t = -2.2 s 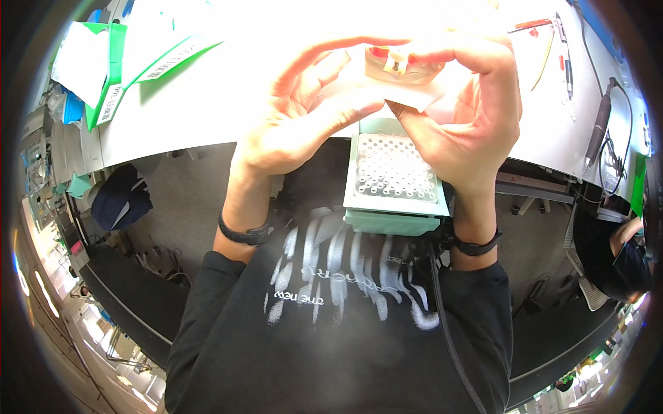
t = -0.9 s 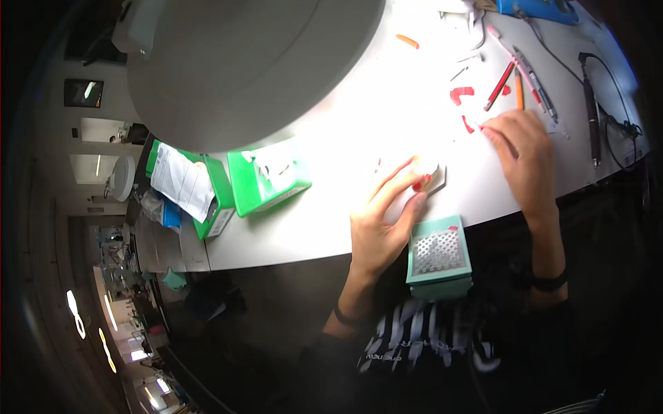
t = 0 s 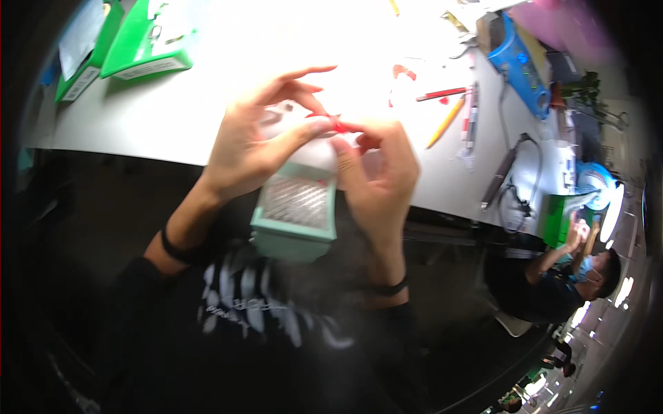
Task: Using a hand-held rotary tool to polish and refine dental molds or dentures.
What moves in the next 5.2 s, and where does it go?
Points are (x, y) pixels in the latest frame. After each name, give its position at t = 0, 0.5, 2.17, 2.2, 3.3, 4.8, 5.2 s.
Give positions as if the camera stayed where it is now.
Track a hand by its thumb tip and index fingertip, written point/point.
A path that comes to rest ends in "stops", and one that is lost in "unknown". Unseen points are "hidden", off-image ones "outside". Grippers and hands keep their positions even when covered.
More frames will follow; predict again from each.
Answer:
plaster dental model: (300, 122) (328, 120) (325, 119) (325, 119) (321, 118) stops
red articulating paper piece: (340, 126) (338, 115) (335, 113) (335, 113) (335, 112) (324, 113) (325, 111)
left hand: (323, 124)/(328, 68) (316, 129)/(317, 114) (317, 124)/(317, 114) (318, 124)/(319, 113) (309, 121)/(316, 109) (296, 120)/(304, 110) (305, 120)/(310, 108)
right hand: (339, 140)/(354, 126) (341, 134)/(348, 132) (334, 141)/(346, 133) (334, 142)/(346, 133) (331, 139)/(342, 131) (324, 149)/(338, 157) (325, 147)/(339, 155)

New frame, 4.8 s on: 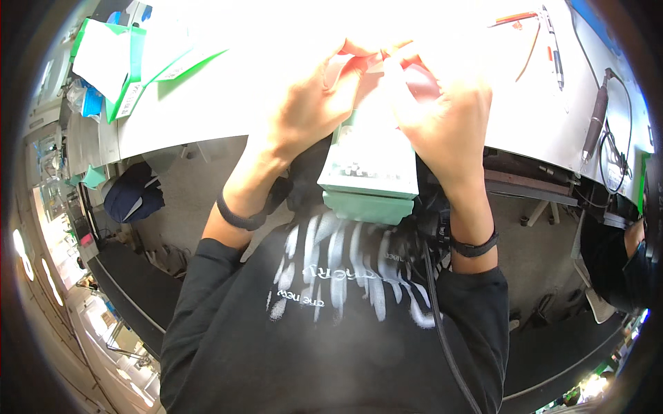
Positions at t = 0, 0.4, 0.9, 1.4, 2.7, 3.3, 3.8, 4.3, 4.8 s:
small white dental crown: hidden hidden hidden hidden (357, 58) (376, 62) (384, 69) (385, 79) (385, 78)
red articulating paper piece: (384, 54) (385, 52) (383, 54) (384, 52) (452, 44) stops
black hand-held rotary tool: (597, 120) (597, 120) (597, 120) (597, 120) hidden (596, 117) (472, 45) (419, 57) (410, 55)
left hand: (354, 66)/(360, 55) (363, 65)/(365, 51) (366, 69)/(365, 56) (368, 73)/(367, 54) (343, 71)/(347, 54) (357, 69)/(370, 54) (365, 75)/(374, 53) (366, 83)/(378, 59) (361, 81)/(378, 58)
right hand: (394, 92)/(413, 100) (393, 89)/(415, 97) (393, 96)/(407, 94) (395, 79)/(401, 73) (564, 64)/(568, 57) (594, 99)/(608, 118) (570, 85)/(497, 24) (513, 70)/(450, 44) (504, 64)/(443, 41)

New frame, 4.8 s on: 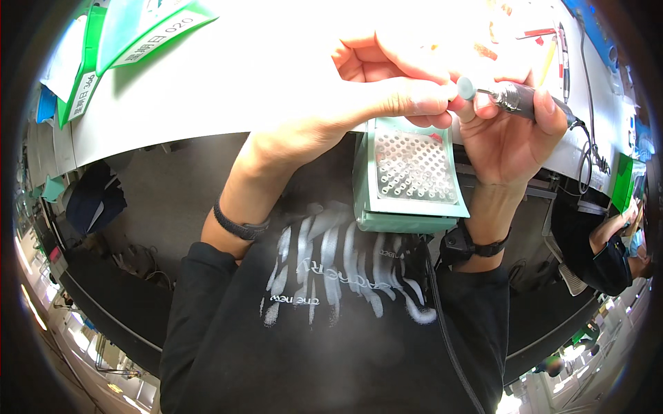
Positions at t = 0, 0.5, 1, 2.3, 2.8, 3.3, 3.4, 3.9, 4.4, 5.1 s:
plaster dental model: hidden hidden hidden (432, 57) (430, 56) (464, 69) (483, 86) (500, 115) (503, 103) (506, 119)
small white dental crown: (451, 91) (451, 90) (450, 90) (426, 50) (419, 48) (441, 58) (447, 61) (481, 79) (488, 74) (478, 105)
black hand-held rotary tool: (528, 102) (527, 102) (527, 102) (602, 154) (595, 133) (606, 142) stops
left hand: (429, 91)/(438, 63) (432, 96)/(438, 68) (429, 89)/(436, 65) (407, 68)/(408, 50) (398, 68)/(400, 49) (416, 70)/outside (422, 70)/outside (455, 136)/(462, 35) (476, 149)/(471, 25) (458, 152)/(496, 78)
right hand: (553, 100)/(507, 63) (553, 102)/(505, 57) (551, 100)/(502, 58) (595, 133)/(588, 143) (585, 129)/(587, 132) (485, 125)/(552, 64) (430, 108)/(493, 50) (453, 110)/(500, 75) (437, 106)/(502, 54) (476, 103)/(533, 74)

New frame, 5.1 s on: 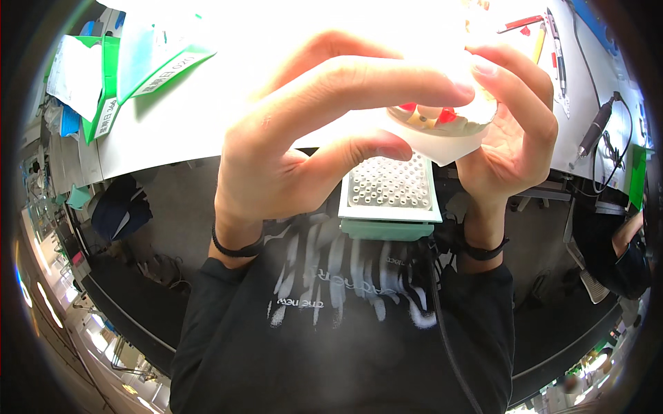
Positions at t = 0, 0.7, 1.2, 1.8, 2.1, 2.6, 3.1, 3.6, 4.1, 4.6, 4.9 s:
plaster dental model: (440, 119) (451, 119) (447, 115) (427, 103) (408, 68) (410, 60) (391, 59) (385, 61) (385, 61) hidden hidden
small white dental crown: (429, 110) hidden hidden hidden hidden hidden (382, 47) (395, 71) (390, 50) stops
black hand-held rotary tool: (597, 125) (597, 125) (597, 125) (597, 125) (597, 125) (597, 125) (597, 125) (599, 129) (554, 113) (453, 155) (450, 158)
left hand: (414, 159)/(433, 79) (412, 154)/(436, 104) (410, 158)/(433, 119) (409, 139)/(420, 79) (389, 101)/(394, 47) (396, 84)/(410, 42) (356, 69)/(364, 56) (383, 100)/(390, 55) (381, 80)/(383, 39) (376, 78)/(372, 43) (380, 76)/(374, 46)
right hand: (438, 107)/(489, 65) (434, 117)/(482, 74) (439, 124)/(473, 82) (430, 97)/(463, 64) (418, 107)/(454, 44) (423, 95)/(458, 46) (416, 88)/(429, 51) (600, 123)/(611, 136) (591, 115)/(570, 119) (451, 112)/(464, 70) (449, 114)/(461, 72)

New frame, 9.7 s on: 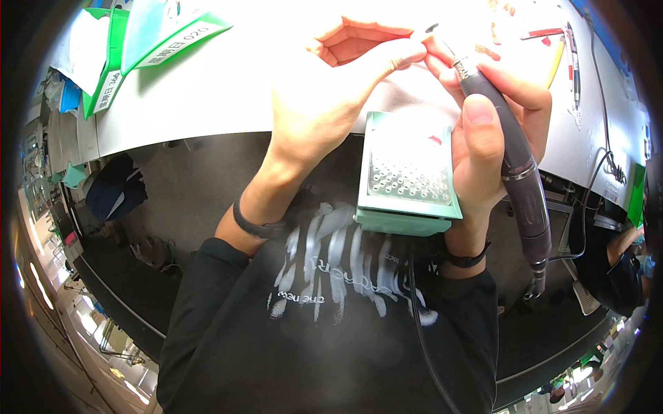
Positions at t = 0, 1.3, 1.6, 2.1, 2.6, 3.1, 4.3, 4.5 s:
right hand: (471, 100)/(489, 65) (471, 103)/(486, 69) (489, 105)/(496, 64) (500, 104)/(505, 59) (486, 108)/(493, 71) (486, 110)/(486, 70) (472, 104)/(484, 70) (466, 108)/(478, 73)

